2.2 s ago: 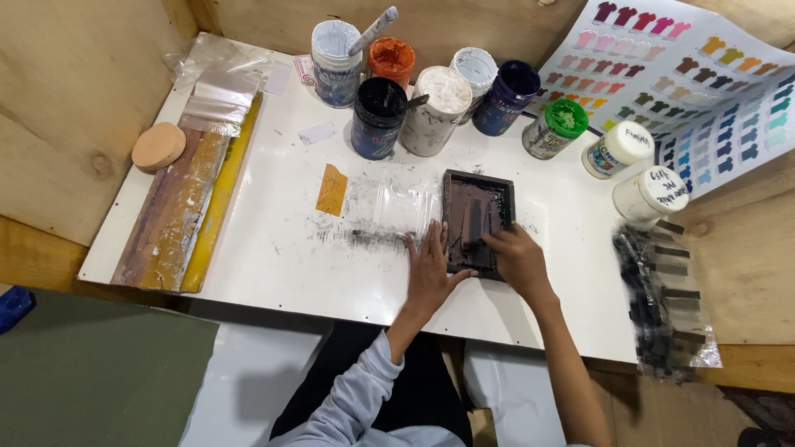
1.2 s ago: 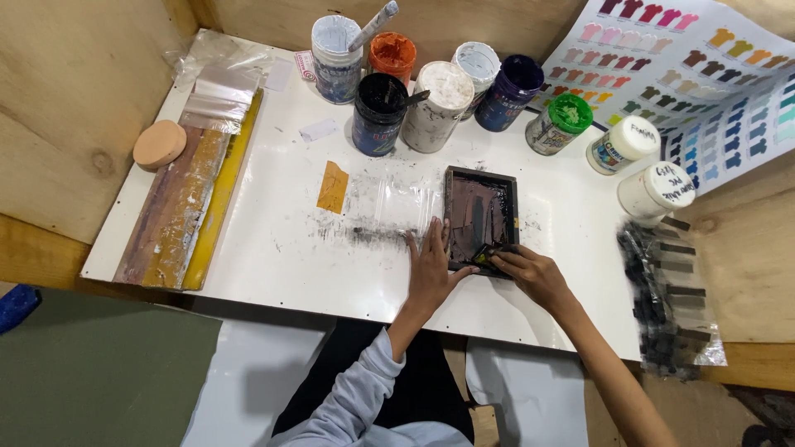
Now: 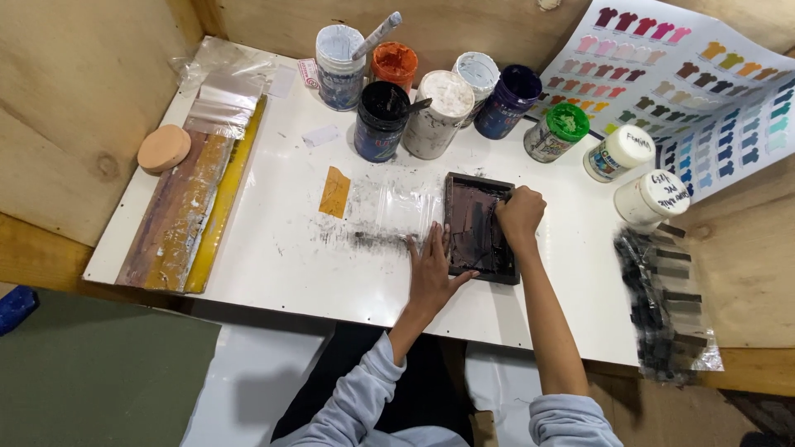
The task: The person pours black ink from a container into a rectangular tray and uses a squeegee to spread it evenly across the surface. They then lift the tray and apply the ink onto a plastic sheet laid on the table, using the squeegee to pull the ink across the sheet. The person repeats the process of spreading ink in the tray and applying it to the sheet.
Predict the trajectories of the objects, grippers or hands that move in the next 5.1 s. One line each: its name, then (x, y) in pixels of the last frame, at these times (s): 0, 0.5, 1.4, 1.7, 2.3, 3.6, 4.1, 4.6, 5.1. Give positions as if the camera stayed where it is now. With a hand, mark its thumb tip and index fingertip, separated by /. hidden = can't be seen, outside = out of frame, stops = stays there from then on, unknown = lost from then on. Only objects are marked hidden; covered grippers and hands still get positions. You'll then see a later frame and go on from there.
small black squeegee: (503, 202) (492, 210) (484, 246) (491, 195) (479, 213) (490, 238) (485, 257) (486, 260) (483, 254)
right hand: (506, 205)/(509, 200) (495, 213)/(493, 210) (498, 247)/(486, 244) (502, 195)/(495, 190) (491, 222)/(478, 210) (500, 237)/(493, 230) (492, 255)/(487, 240) (492, 257)/(492, 248) (494, 252)/(494, 243)

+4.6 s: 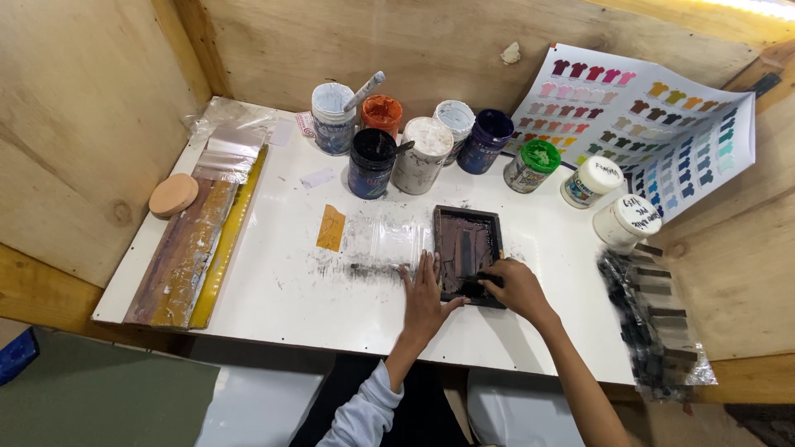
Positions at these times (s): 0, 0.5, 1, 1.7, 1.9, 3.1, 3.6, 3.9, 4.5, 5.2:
small black squeegee: (476, 286) (473, 281) (469, 256) (468, 225) (469, 219) (467, 279) (498, 271) (491, 274) (487, 277) (495, 274)
left hand: (467, 297)/(433, 254) (466, 298)/(433, 254) (466, 298)/(431, 254) (466, 297)/(430, 254) (468, 297)/(431, 254) (467, 296)/(431, 254) (464, 294)/(432, 250) (448, 293)/(413, 247) (456, 305)/(437, 254) (465, 288)/(460, 244)
right hand: (481, 282)/(481, 274) (484, 278)/(483, 270) (477, 253)/(479, 242) (476, 224)/(477, 219) (481, 219)/(479, 216) (486, 282)/(476, 277) (503, 281)/(509, 278) (496, 281)/(498, 280) (492, 283)/(499, 276) (500, 282)/(503, 277)

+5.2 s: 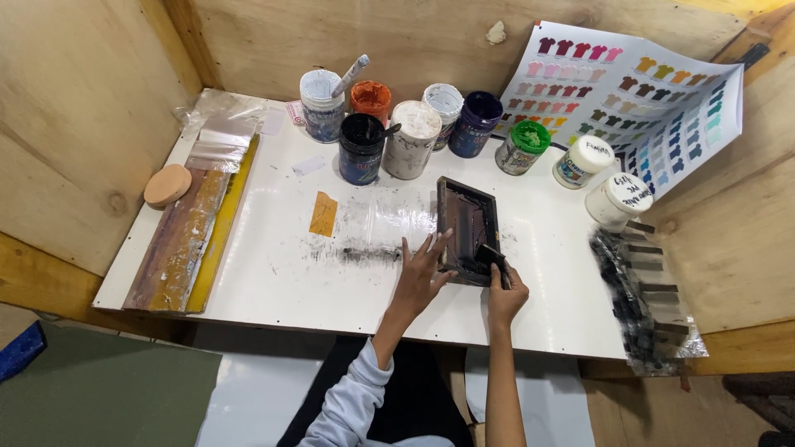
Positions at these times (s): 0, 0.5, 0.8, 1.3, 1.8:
left hand: (459, 269)/(454, 226) (480, 266)/(473, 223) (463, 276)/(448, 230) (444, 286)/(434, 242) (393, 260)/(374, 223)

